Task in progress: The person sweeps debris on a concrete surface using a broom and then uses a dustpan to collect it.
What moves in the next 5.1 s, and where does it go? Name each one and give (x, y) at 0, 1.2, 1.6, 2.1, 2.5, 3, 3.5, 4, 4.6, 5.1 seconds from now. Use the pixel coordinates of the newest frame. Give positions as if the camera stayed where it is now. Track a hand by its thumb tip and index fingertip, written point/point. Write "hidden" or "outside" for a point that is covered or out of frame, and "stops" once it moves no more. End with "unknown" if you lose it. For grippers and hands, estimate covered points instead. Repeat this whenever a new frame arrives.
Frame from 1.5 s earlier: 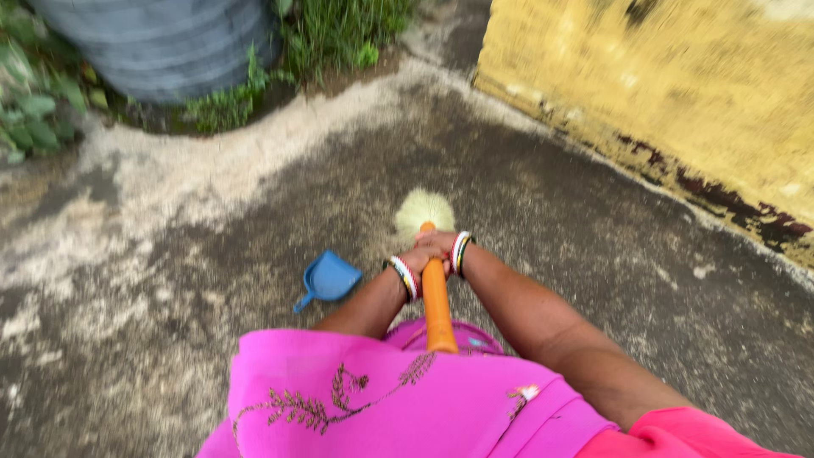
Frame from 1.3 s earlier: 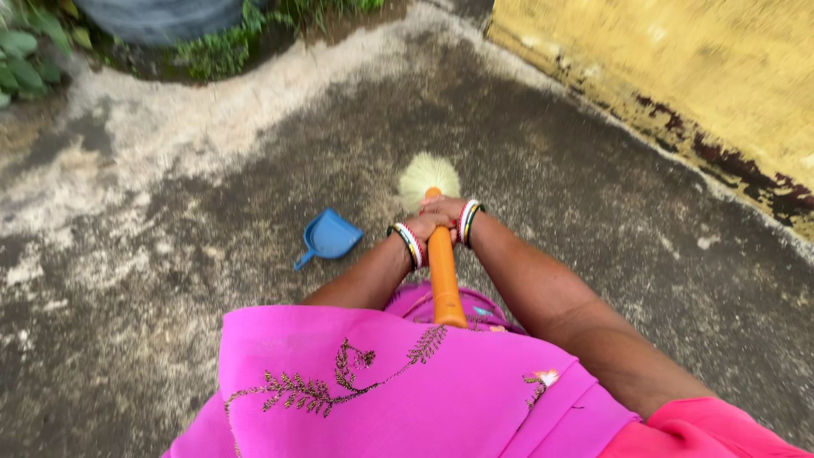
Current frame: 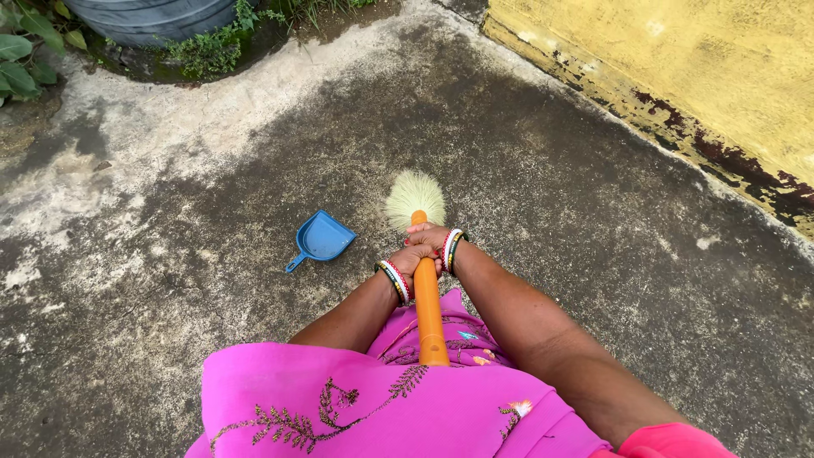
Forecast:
orange-handled broom with pale bristles: (420, 218) (428, 195) (428, 198) (432, 188) (418, 195) (396, 199) (397, 183) (428, 177) (445, 168) (425, 161)
left hand: (435, 253)/(436, 252) (443, 229)/(444, 229) (444, 233)/(444, 233) (443, 230)/(443, 227) (427, 234)/(427, 236) (400, 229)/(401, 231) (398, 219)/(399, 218) (429, 208)/(431, 207) (445, 203)/(446, 204) (435, 194)/(436, 194)
right hand: (402, 239)/(403, 228) (415, 216)/(414, 208) (415, 219)/(415, 211) (414, 207)/(415, 199) (398, 212)/(401, 202) (373, 212)/(378, 205) (373, 201)/(380, 192) (405, 192)/(410, 185) (420, 185)/(427, 179) (406, 176)/(407, 171)

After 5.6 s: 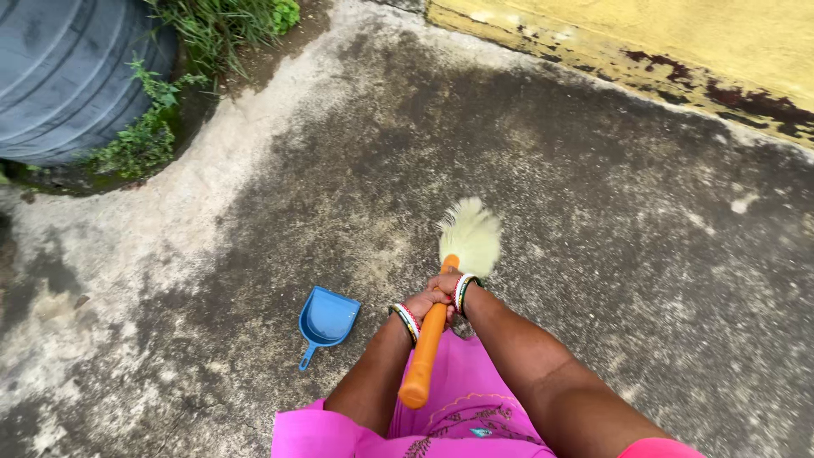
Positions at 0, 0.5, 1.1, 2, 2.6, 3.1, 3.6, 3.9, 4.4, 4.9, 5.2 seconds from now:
orange-handled broom with pale bristles: (450, 263) (400, 258) (446, 248) (465, 222) (413, 201) (454, 212) (417, 207) (501, 210) (400, 216) (480, 216) (418, 262)
left hand: (452, 297)/(454, 301) (426, 306)/(426, 303) (456, 283)/(457, 282) (458, 275)/(458, 277) (442, 282)/(439, 277) (474, 258)/(473, 254) (455, 283)/(449, 275) (491, 284)/(489, 278) (438, 275)/(437, 277) (488, 280)/(486, 278) (460, 306)/(460, 307)
right hand: (424, 281)/(442, 264) (388, 297)/(390, 271) (424, 271)/(430, 275) (430, 249)/(431, 256) (404, 253)/(407, 237) (434, 253)/(438, 249) (417, 267)/(421, 255) (467, 249)/(473, 246) (401, 272)/(408, 269) (458, 249)/(459, 250) (421, 308)/(430, 308)

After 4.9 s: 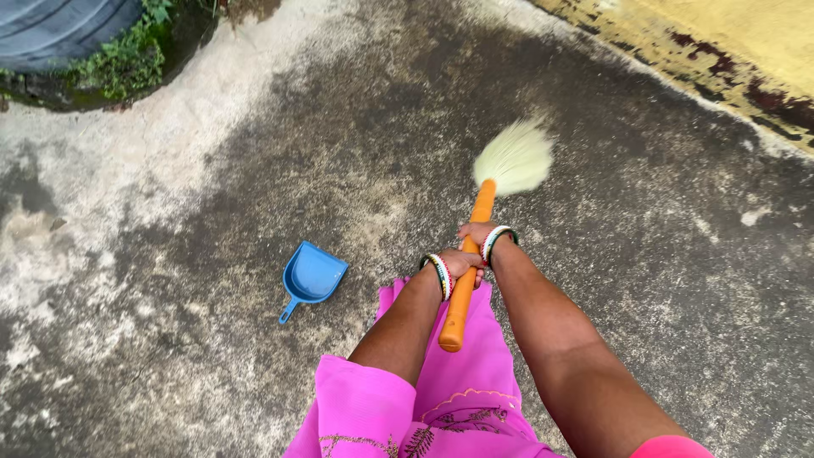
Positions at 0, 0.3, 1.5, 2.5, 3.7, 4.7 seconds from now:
orange-handled broom with pale bristles: (486, 195) (413, 234) (391, 242) (377, 268) (425, 254) (435, 195)
left hand: (483, 263)/(482, 261) (450, 286)/(450, 287) (435, 320)/(431, 312) (408, 363)/(404, 353) (411, 353)/(412, 337) (433, 283)/(431, 274)
right hand: (457, 227)/(459, 227) (409, 282)/(419, 283) (397, 301)/(404, 299) (377, 327)/(384, 320) (393, 303)/(398, 303) (410, 248)/(416, 251)

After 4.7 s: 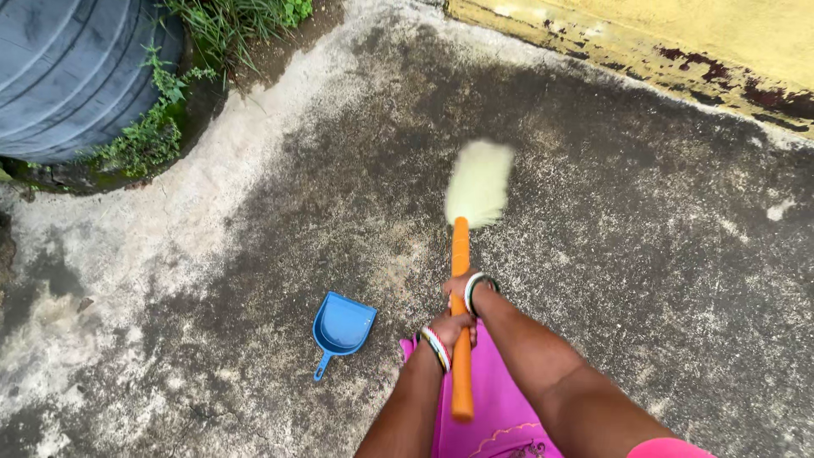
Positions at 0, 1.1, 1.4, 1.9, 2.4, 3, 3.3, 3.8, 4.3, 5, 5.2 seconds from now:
orange-handled broom with pale bristles: (460, 232) (438, 224) (365, 242) (411, 203) (368, 164) (418, 143) (366, 160) (431, 150) (353, 213) (369, 248) (325, 255)
left hand: (473, 322)/(470, 311) (457, 279)/(456, 279) (404, 294)/(404, 296) (417, 276)/(415, 272) (421, 212)/(421, 211) (448, 190)/(446, 188) (418, 190)/(420, 193) (439, 226)/(436, 223) (401, 258)/(400, 260) (398, 303)/(399, 303) (372, 299)/(373, 301)
right hand: (442, 287)/(448, 290) (417, 263)/(422, 271) (373, 292)/(383, 292) (387, 248)/(391, 251) (390, 216)/(397, 209) (408, 191)/(414, 200) (389, 210)/(398, 212) (412, 207)/(418, 208) (370, 265)/(376, 263) (352, 304)/(361, 308) (335, 308)/(345, 307)

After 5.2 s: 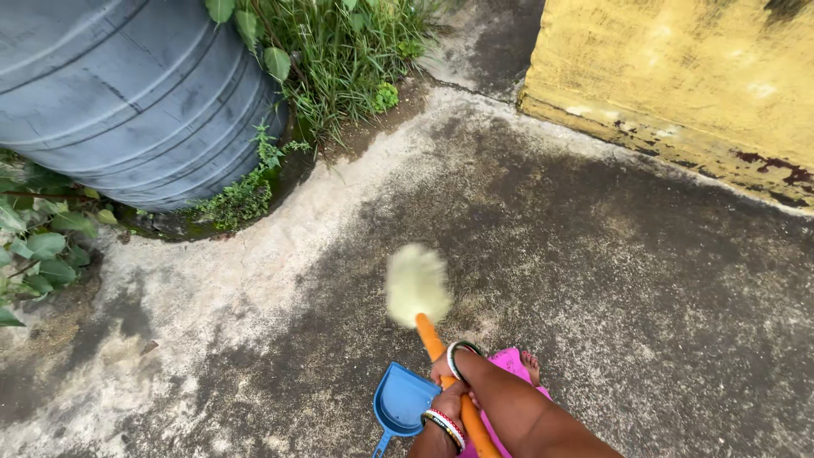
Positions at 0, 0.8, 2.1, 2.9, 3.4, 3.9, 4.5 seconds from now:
orange-handled broom with pale bristles: (426, 326) (448, 292) (423, 236) (457, 226) (485, 233) (441, 300) (508, 303)
left hand: (474, 379)/(474, 381) (486, 348)/(485, 350) (496, 265)/(497, 264) (515, 248)/(515, 252) (536, 287)/(535, 292) (497, 339)/(501, 340) (535, 381)/(534, 384)
right hand: (432, 383)/(439, 384) (443, 346)/(449, 350) (457, 285)/(451, 273) (474, 279)/(476, 276) (487, 297)/(491, 282) (459, 354)/(461, 340) (492, 354)/(497, 347)

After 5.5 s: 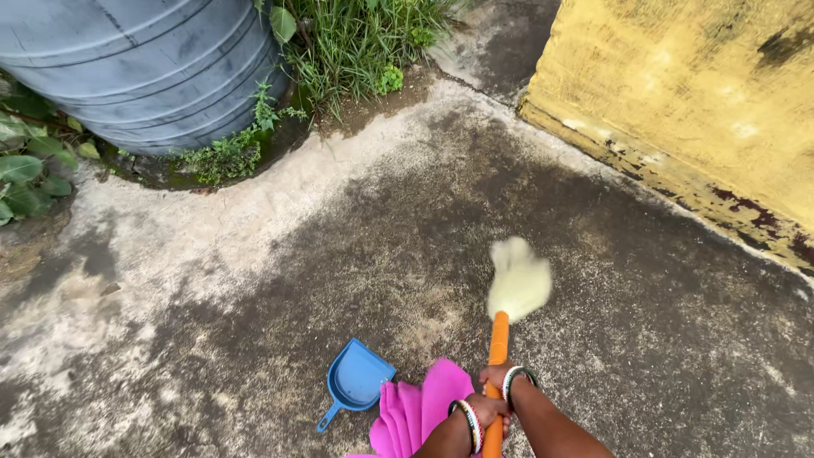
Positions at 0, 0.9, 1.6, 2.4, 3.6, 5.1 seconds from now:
orange-handled broom with pale bristles: (500, 326) (529, 330) (434, 376) (430, 455) (450, 444) (471, 371)
left hand: (515, 411)/(512, 414) (559, 431)/(554, 425) outside outside outside (539, 452)/(533, 442)
right hand: (473, 376)/(477, 375) (513, 390)/(520, 383) (445, 445)/(447, 415) outside outside (489, 438)/(487, 422)

